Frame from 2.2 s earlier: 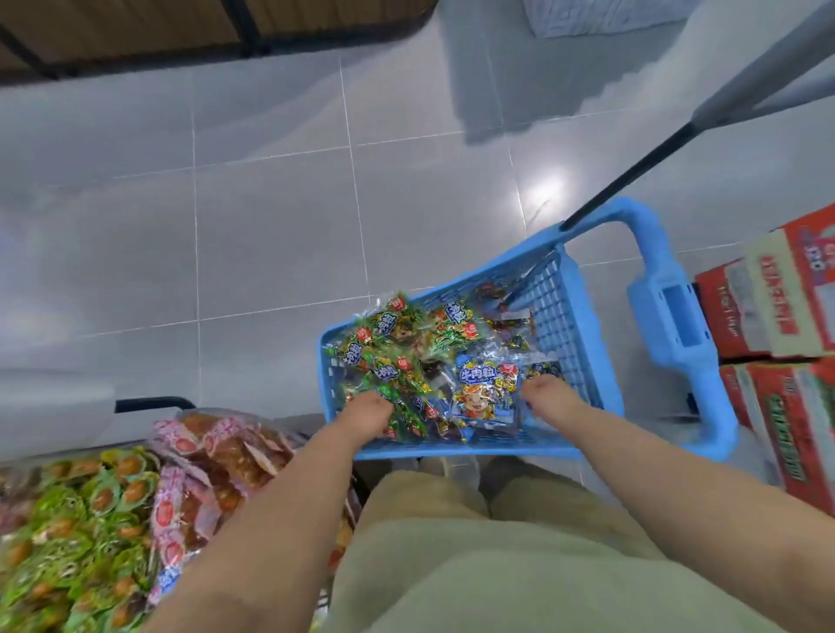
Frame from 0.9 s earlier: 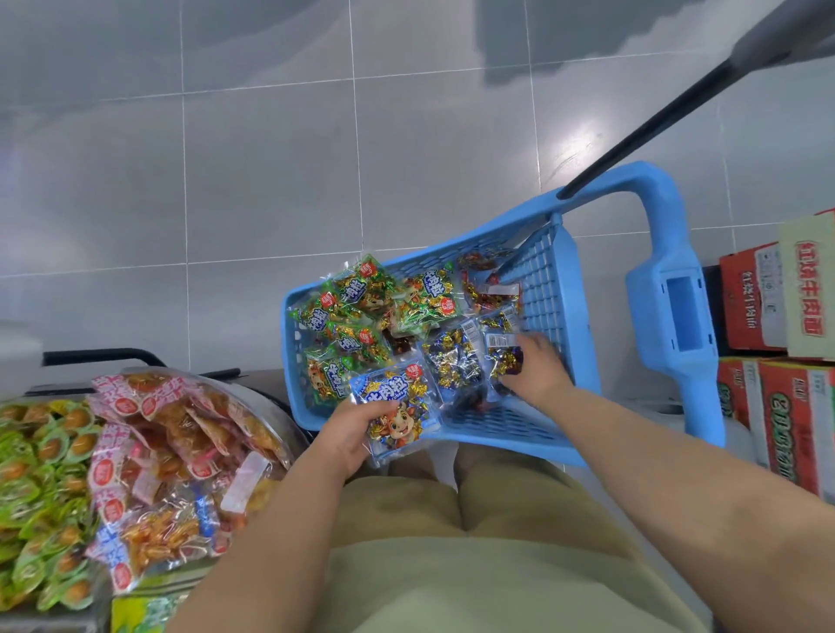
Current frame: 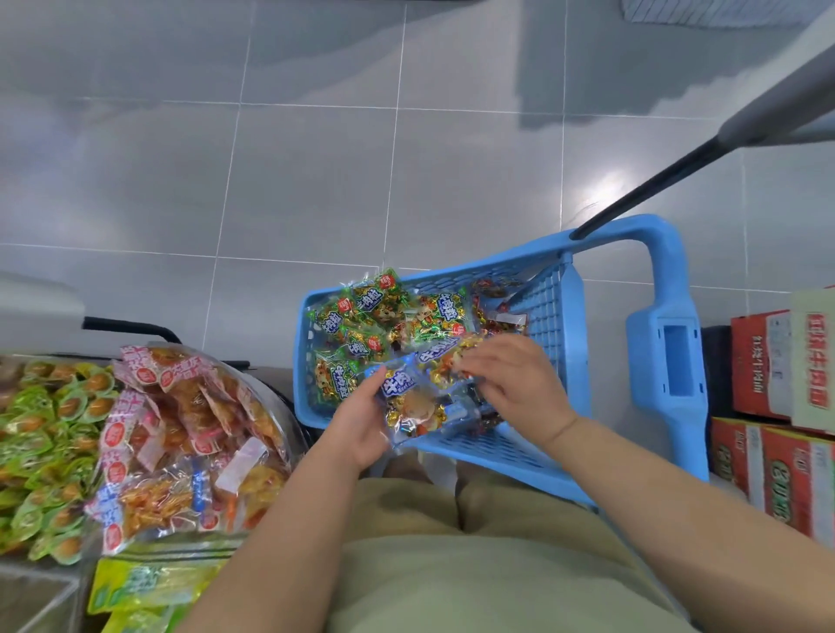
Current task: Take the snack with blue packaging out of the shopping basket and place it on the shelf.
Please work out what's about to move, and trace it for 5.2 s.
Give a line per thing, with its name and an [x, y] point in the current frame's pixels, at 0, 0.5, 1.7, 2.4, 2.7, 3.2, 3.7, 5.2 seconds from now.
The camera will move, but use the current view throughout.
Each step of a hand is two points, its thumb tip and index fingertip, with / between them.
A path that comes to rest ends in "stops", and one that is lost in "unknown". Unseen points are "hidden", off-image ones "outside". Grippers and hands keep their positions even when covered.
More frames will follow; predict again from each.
blue beef snack packet: [410, 409] hidden hidden hidden hidden hidden hidden outside
blue beef snack packet: [444, 364] [385, 410] [194, 598] outside outside outside outside outside
blue beef snack packet: [456, 379] [457, 379] [211, 521] outside outside outside outside outside
left hand: [385, 368]/[412, 376] [385, 385]/[369, 391] [185, 567]/[209, 540] outside outside outside outside outside
right hand: [473, 369]/[456, 358] [477, 380]/[475, 357] [257, 535]/[224, 498] outside outside outside outside outside

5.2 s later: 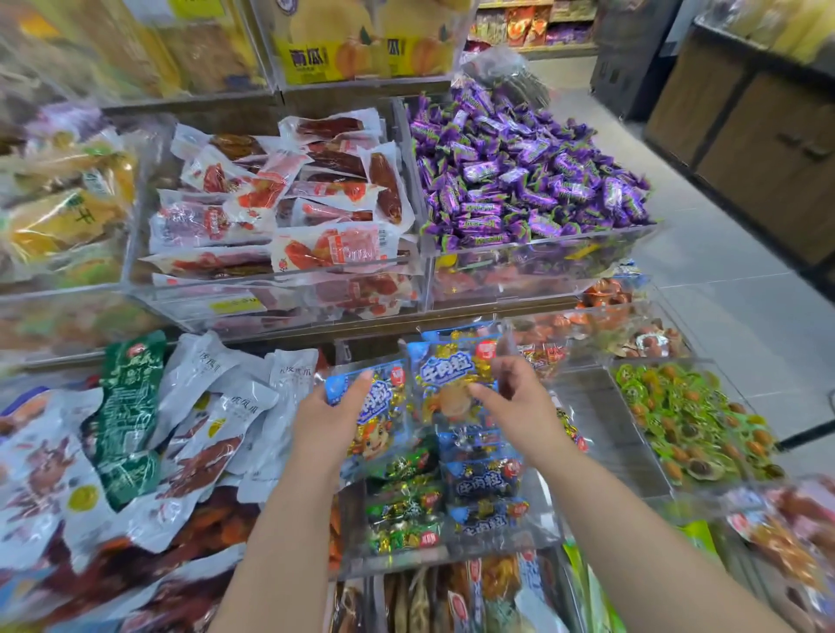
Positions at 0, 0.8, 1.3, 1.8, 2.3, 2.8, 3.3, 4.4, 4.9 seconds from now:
blue beef snack packet: [367, 411] [360, 431] [363, 432] [371, 436] [375, 434] [391, 433] [460, 383] [463, 366] [465, 373]
blue beef snack packet: [453, 378] [456, 366] [459, 360] [454, 362] [456, 362] [459, 363] [463, 343] stops
left hand: [365, 368]/[361, 388] [349, 396]/[347, 409] [353, 395]/[351, 406] [361, 399]/[361, 412] [366, 397]/[366, 410] [401, 422]/[389, 409] [457, 379]/[436, 363] [482, 384]/[444, 354] [474, 368]/[415, 344]
right hand: [469, 382]/[486, 368] [432, 393]/[470, 368] [428, 391]/[400, 354] [444, 381]/[424, 319] [471, 363]/[437, 315] [479, 369]/[449, 316] [515, 358]/[510, 340] [503, 362]/[506, 325] [501, 375]/[523, 347]

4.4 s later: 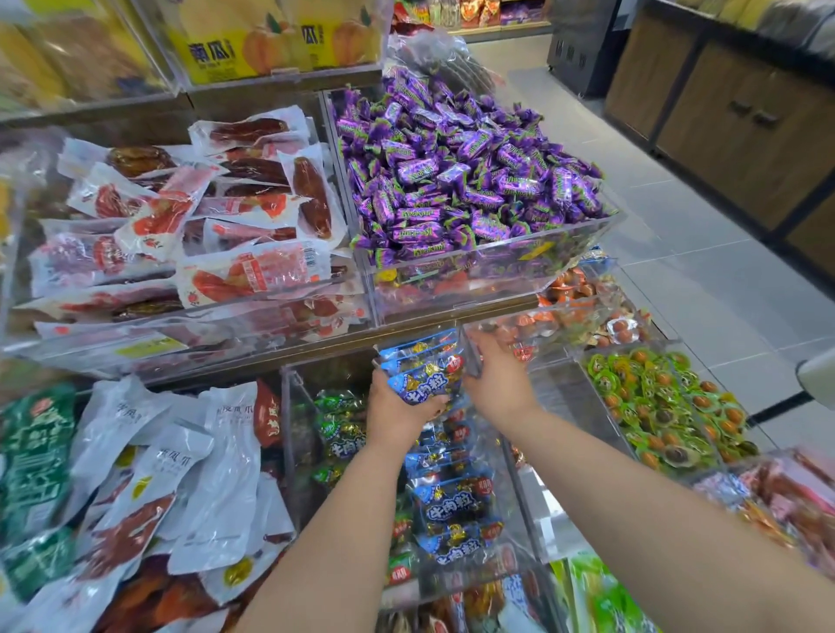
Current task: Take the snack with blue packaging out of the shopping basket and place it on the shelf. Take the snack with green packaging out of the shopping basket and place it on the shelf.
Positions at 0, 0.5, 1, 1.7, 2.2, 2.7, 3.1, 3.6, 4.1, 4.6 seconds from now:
left hand: [446, 398]/[404, 369] [436, 381]/[374, 359] [387, 442]/[394, 438] outside outside outside outside outside outside outside
right hand: [467, 373]/[467, 331] [465, 387]/[488, 353] [530, 467]/[523, 461] outside outside outside outside outside outside outside

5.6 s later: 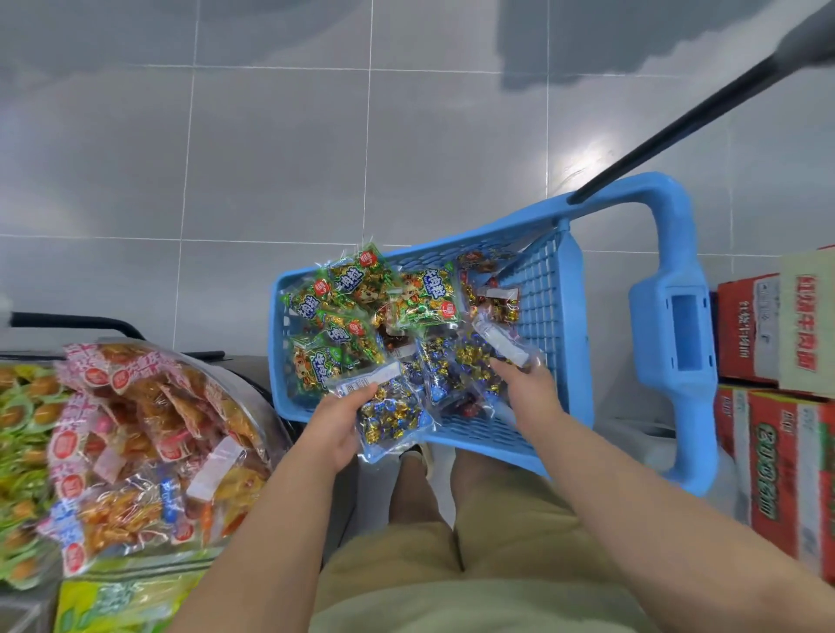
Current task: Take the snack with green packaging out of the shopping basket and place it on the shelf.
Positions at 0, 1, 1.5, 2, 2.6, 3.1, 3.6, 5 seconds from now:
blue beef snack packet: [386, 411] [332, 415] [308, 423] hidden hidden hidden hidden hidden
blue beef snack packet: [491, 360] [381, 413] [360, 426] [288, 482] outside outside outside outside
blue beef snack packet: hidden [441, 357] [467, 377] [352, 386] outside outside outside outside
left hand: [380, 384]/[357, 389] [353, 416]/[359, 396] [335, 426]/[343, 406] [290, 486]/[286, 467] outside outside outside outside
right hand: [490, 360]/[500, 348] [433, 359]/[475, 349] [461, 378]/[491, 370] [357, 405]/[377, 414] outside outside outside outside

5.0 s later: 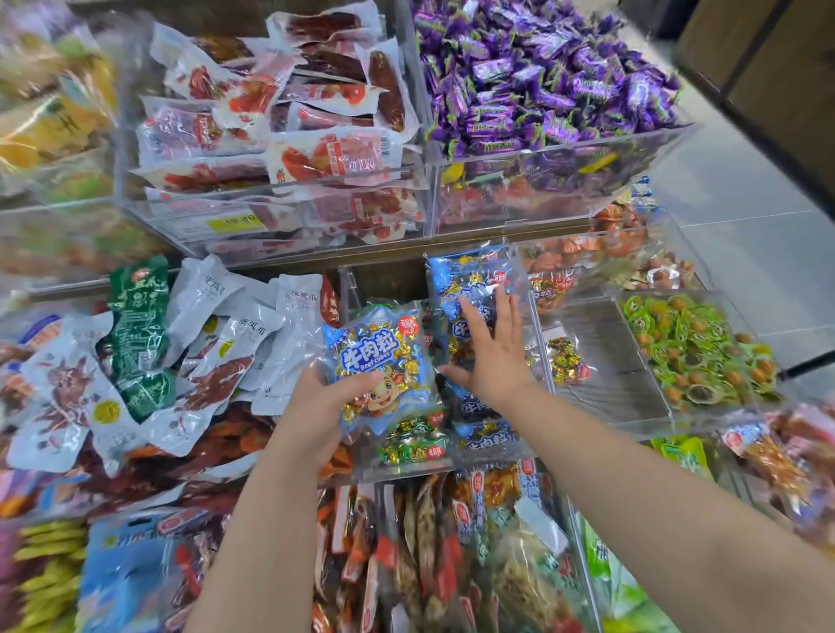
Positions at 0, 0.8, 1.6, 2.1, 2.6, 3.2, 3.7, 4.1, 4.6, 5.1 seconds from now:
blue beef snack packet: hidden [387, 381] [386, 383] [403, 383] [460, 357] [451, 383] [510, 340] [499, 330] [481, 355] [482, 347]
blue beef snack packet: [380, 368] [474, 334] [478, 332] [476, 339] hidden hidden [461, 364] hidden hidden hidden
blue beef snack packet: [476, 324] [471, 288] stops
left hand: [384, 381]/[365, 359] [387, 353]/[380, 354] [388, 360]/[376, 352] [395, 371]/[390, 358] [420, 371]/[424, 363] [425, 376]/[429, 365] [475, 388]/[433, 333] [468, 346]/[445, 320] [454, 301]/[421, 283] [496, 368]/[428, 300]
right hand: [444, 361]/[462, 295] [493, 332]/[516, 266] [454, 354]/[447, 301] [456, 363]/[467, 303] [482, 377]/[495, 384] [489, 385]/[489, 367] [533, 345]/[522, 324] [533, 326]/[521, 309] [506, 337]/[477, 325] [493, 371]/[480, 299]

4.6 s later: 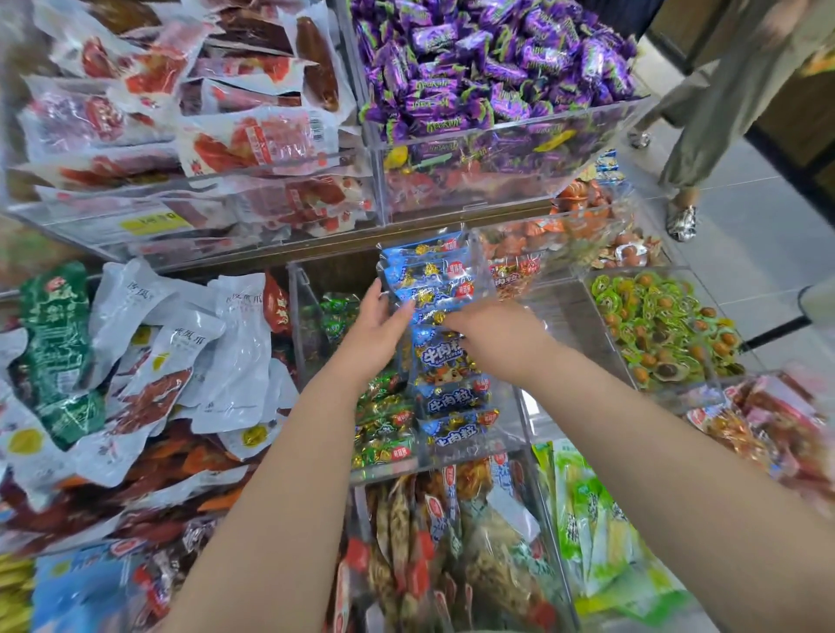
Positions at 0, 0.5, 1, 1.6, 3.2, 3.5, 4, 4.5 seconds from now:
blue beef snack packet: [444, 350] [444, 341] [440, 351] [443, 371] hidden hidden hidden hidden
left hand: [411, 295]/[378, 276] [460, 363]/[386, 293] [449, 367]/[386, 284] [435, 351]/[362, 290] outside outside outside outside/[816, 584]
right hand: [468, 330]/[437, 319] [455, 367]/[439, 291] [454, 386]/[441, 287] [458, 386]/[463, 304] outside outside outside outside

